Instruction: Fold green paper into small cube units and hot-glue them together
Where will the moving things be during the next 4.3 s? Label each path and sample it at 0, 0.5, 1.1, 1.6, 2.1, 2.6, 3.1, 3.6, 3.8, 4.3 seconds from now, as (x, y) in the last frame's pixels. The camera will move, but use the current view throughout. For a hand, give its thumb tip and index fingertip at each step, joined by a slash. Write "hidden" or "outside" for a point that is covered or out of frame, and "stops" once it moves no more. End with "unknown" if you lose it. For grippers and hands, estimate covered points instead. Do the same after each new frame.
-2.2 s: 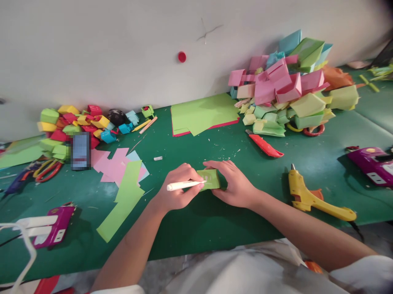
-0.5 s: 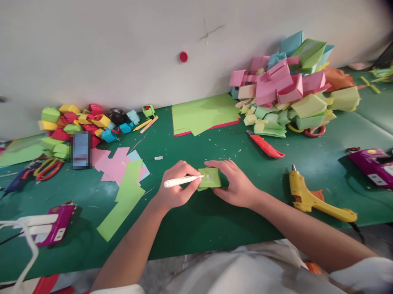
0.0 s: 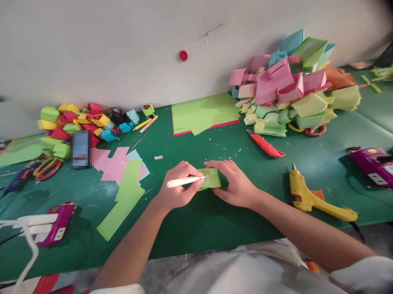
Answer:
white marker pen: (185, 180) (183, 182) (188, 183) (189, 182) (187, 182) (175, 177) (171, 164) (167, 162) (164, 161) (169, 161)
folded green paper unit: (210, 178) (210, 178) (210, 178) (210, 178) (210, 178) (209, 178) (211, 174) (293, 76) (319, 7) (278, 42)
left hand: (202, 178)/(201, 181) (202, 179)/(201, 180) (206, 180)/(206, 181) (205, 179)/(205, 181) (203, 179)/(202, 181) (193, 172)/(192, 171) (184, 159)/(183, 160) (178, 153)/(181, 154) stops
right hand: (217, 186)/(205, 166) (217, 187)/(205, 165) (217, 187)/(204, 167) (217, 187)/(204, 167) (217, 187)/(205, 166) (217, 186)/(206, 165) (219, 182)/(209, 160) (292, 88)/(302, 50) (305, 32)/outside (265, 43)/(285, 33)

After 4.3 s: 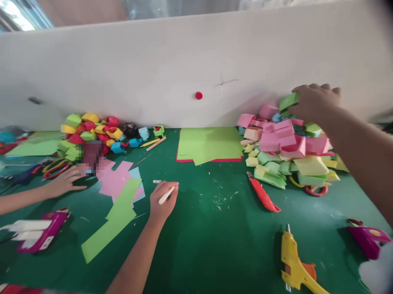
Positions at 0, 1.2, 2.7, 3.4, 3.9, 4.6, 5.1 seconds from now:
white marker pen: (168, 194) (165, 196) (142, 196) (150, 200) (172, 204) (178, 208) (179, 207)
folded green paper unit: (289, 102) (264, 112) stops
small translucent pen cap: (157, 181) (157, 181) hidden (200, 190) (207, 196) (199, 205) (200, 207)
left hand: (176, 187)/(179, 186) (174, 190)/(177, 186) (150, 189)/(153, 184) (162, 193)/(165, 190) (180, 204)/(186, 202) (187, 208)/(191, 205) (192, 209)/(194, 208)
right hand: (277, 101)/(297, 95) (282, 109)/(289, 96) (161, 190)/(161, 182) (196, 193)/(200, 192) (203, 200)/(203, 196) (196, 209)/(196, 203) (197, 211)/(195, 206)

